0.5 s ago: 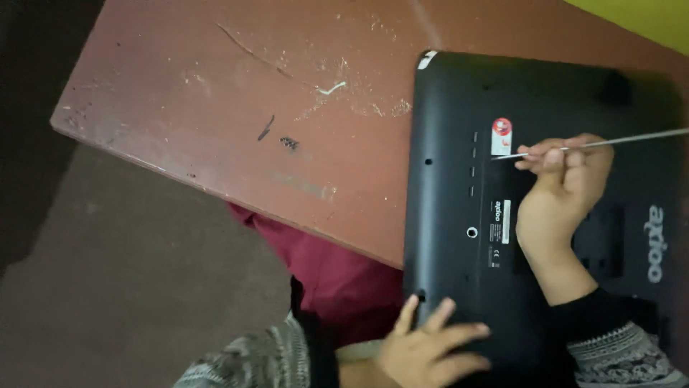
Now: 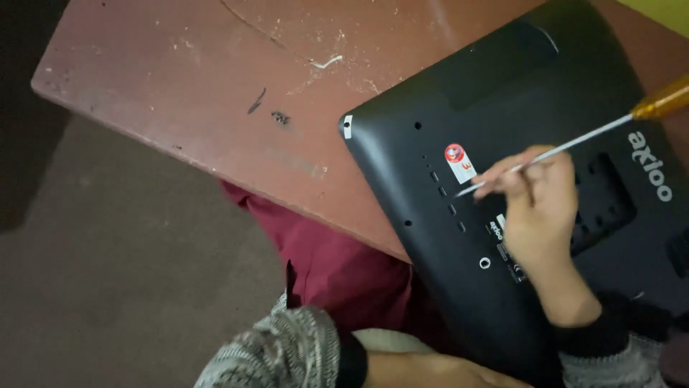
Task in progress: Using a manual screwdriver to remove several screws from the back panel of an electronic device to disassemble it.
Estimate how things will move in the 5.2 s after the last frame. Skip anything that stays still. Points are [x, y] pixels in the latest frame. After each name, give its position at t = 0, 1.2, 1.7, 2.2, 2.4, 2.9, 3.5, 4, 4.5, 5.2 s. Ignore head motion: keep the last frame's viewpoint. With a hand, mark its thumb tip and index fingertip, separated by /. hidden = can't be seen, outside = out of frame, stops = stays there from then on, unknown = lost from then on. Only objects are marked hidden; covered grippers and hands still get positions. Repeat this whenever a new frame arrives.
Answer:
orange-handled screwdriver: [614, 124] [484, 289] [468, 253] [473, 228] [476, 216] [486, 228] [479, 231] [492, 214] [487, 236] [588, 234]
left hand: outside [350, 224]/[361, 226] [478, 245]/[501, 155] [490, 243]/[484, 234] [496, 308]/[482, 196] [381, 228]/[383, 213] [432, 227]/[424, 226] [424, 228]/[420, 222] [417, 244]/[395, 222] [418, 235]/[417, 229]
right hand: [509, 169]/[520, 163] [466, 252]/[425, 247] [419, 235]/[421, 231] [430, 238]/[420, 221] [425, 223]/[424, 222] [415, 241]/[425, 220] [429, 239]/[435, 217] [437, 222]/[433, 220] [436, 231]/[426, 232] [464, 231]/[465, 227]

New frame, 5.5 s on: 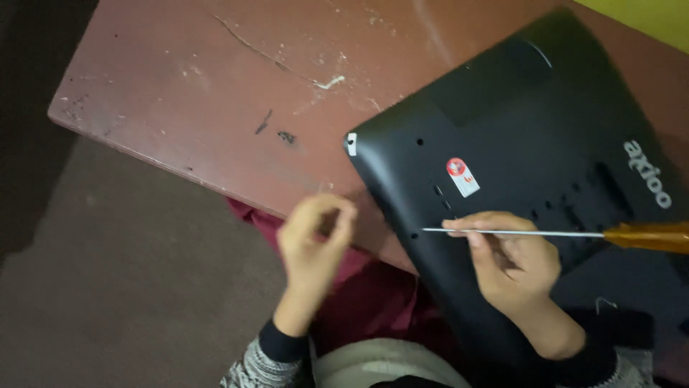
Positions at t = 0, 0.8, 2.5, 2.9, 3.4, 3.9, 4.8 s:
black Axioo all-in-one computer: [544, 218] [544, 218] [546, 222] [545, 215] [532, 213] [532, 213] [526, 191]
orange-handled screwdriver: [598, 235] [556, 189] hidden outside [538, 252] [434, 297] [546, 228]
left hand: [352, 210]/[350, 209] [262, 148]/[253, 113] [419, 142]/[410, 101] [399, 254]/[362, 186] [336, 274]/[294, 225] [329, 276]/[303, 236] [328, 261]/[315, 234]
right hand: [471, 231]/[474, 225] [472, 214]/[472, 207] unknown

